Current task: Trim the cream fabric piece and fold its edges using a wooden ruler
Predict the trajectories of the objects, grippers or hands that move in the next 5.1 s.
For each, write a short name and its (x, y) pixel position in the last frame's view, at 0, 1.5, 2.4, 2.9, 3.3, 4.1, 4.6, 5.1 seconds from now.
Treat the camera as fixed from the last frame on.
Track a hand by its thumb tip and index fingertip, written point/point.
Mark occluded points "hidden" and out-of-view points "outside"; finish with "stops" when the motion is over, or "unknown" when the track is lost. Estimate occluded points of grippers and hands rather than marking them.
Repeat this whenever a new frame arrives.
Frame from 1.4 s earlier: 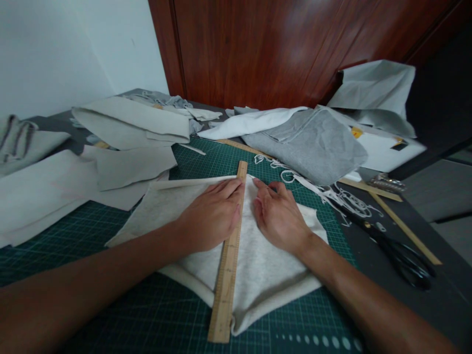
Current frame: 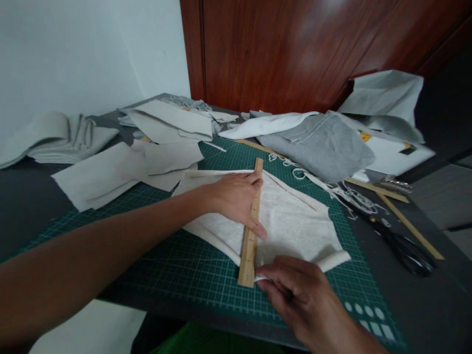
cream fabric piece: (263, 218) (263, 218) (246, 210) (245, 211) (244, 211) (244, 213) (245, 215) (262, 222)
left hand: (264, 238)/(261, 181) (238, 251)/(264, 183) (224, 261)/(234, 272) (223, 266)/(240, 274) (223, 284)/(236, 284) (228, 280)/(228, 300) (247, 310)/(258, 272) (245, 286)/(258, 256)
right hand: (266, 281)/(254, 286) (254, 270)/(251, 265) (243, 245)/(243, 219) (242, 260)/(241, 223) (243, 258)/(241, 223) (244, 257)/(242, 228) (257, 245)/(243, 211) (260, 294)/(257, 278)

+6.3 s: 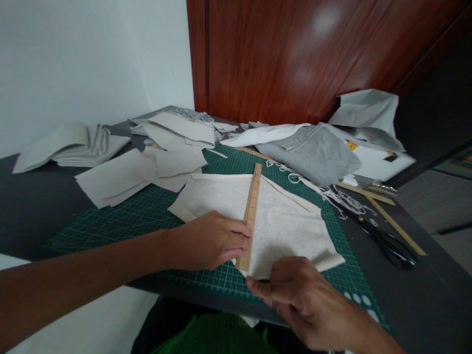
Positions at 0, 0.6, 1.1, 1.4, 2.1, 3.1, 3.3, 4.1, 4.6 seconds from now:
cream fabric piece: (260, 218) (260, 218) (259, 211) (242, 212) (242, 213) (240, 214) (240, 214) (264, 212) (262, 218)
left hand: (244, 252)/(250, 253) (247, 258)/(248, 254) (238, 275)/(254, 260) (228, 266)/(231, 269) (227, 269)/(234, 285) (217, 282)/(238, 294) (215, 288)/(238, 293) (258, 209)/(267, 205) (253, 223)/(264, 203)
right hand: (273, 303)/(241, 296) (258, 267)/(259, 285) (246, 243)/(256, 244) (240, 258)/(243, 230) (238, 255)/(240, 228) (239, 253)/(242, 229) (238, 259)/(242, 233) (237, 261)/(248, 240) (245, 279)/(248, 239)

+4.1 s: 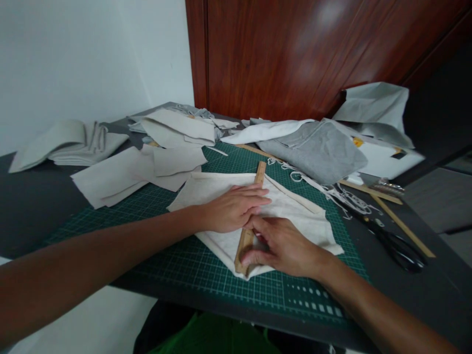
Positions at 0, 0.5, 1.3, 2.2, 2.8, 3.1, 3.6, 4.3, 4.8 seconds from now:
cream fabric piece: (265, 211) (263, 218) (262, 216) (261, 219) stops
left hand: (259, 209)/(269, 205) (254, 224)/(265, 203) (253, 225)/(262, 204) unknown
right hand: (237, 264)/(248, 241) (245, 283)/(248, 241) (245, 288)/(251, 258) (266, 290)/(274, 274) (275, 283)/(287, 295) (276, 290)/(289, 300) (278, 282)/(290, 294) (279, 279)/(290, 293) (281, 279)/(292, 293)

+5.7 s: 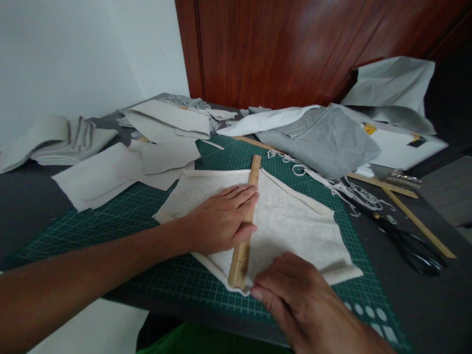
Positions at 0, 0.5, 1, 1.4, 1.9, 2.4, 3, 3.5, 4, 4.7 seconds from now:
short wooden ruler: (247, 218) (247, 219) (246, 221) (246, 221) (246, 221) (246, 222) (246, 222) (245, 225) (244, 231) (244, 232)
left hand: (255, 229)/(258, 200) (257, 233)/(258, 200) (258, 236)/(257, 201) (250, 270)/(259, 203) (240, 290)/(259, 204) (242, 289)/(259, 206) (242, 289)/(259, 208) (243, 299)/(257, 209) (243, 306)/(258, 216) (242, 309)/(258, 214)
right hand: (255, 293)/(258, 312) (245, 299)/(262, 305) (242, 301)/(265, 303) (247, 293)/(252, 301) (247, 292)/(253, 300) (249, 292)/(251, 300) (256, 293)/(257, 302) stops

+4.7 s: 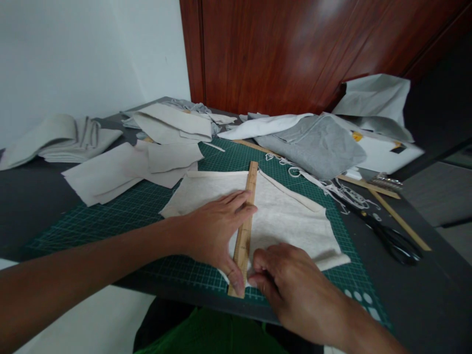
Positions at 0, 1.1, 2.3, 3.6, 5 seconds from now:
short wooden ruler: (246, 226) (243, 223) (247, 202) (245, 225) (248, 226)
left hand: (244, 295)/(257, 211) (260, 250)/(254, 211) (249, 218)/(258, 206) (260, 262)/(256, 209) (253, 279)/(259, 210)
right hand: (255, 278)/(256, 286) (276, 171)/(266, 175) (269, 152)/(265, 150) (260, 258)/(258, 241) (256, 284)/(271, 289)

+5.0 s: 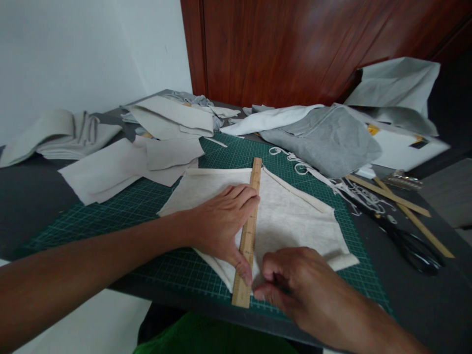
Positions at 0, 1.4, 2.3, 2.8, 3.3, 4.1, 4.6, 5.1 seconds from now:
cream fabric piece: (261, 222) (262, 222) (262, 222) (262, 223) (263, 222) (261, 228) (260, 235) (260, 237)
left hand: (255, 286)/(262, 211) (257, 285)/(264, 212) (254, 291)/(263, 208) (254, 292)/(264, 208) (253, 291)/(262, 212) (263, 270)/(261, 212) (256, 274)/(262, 208) (255, 274)/(261, 209)
right hand: (259, 291)/(274, 297) (261, 286)/(273, 294) (262, 290)/(272, 293) (261, 291)/(273, 295) (260, 291)/(271, 295) (259, 294)/(267, 297) (271, 185)/(260, 183) (268, 169)/(269, 171)

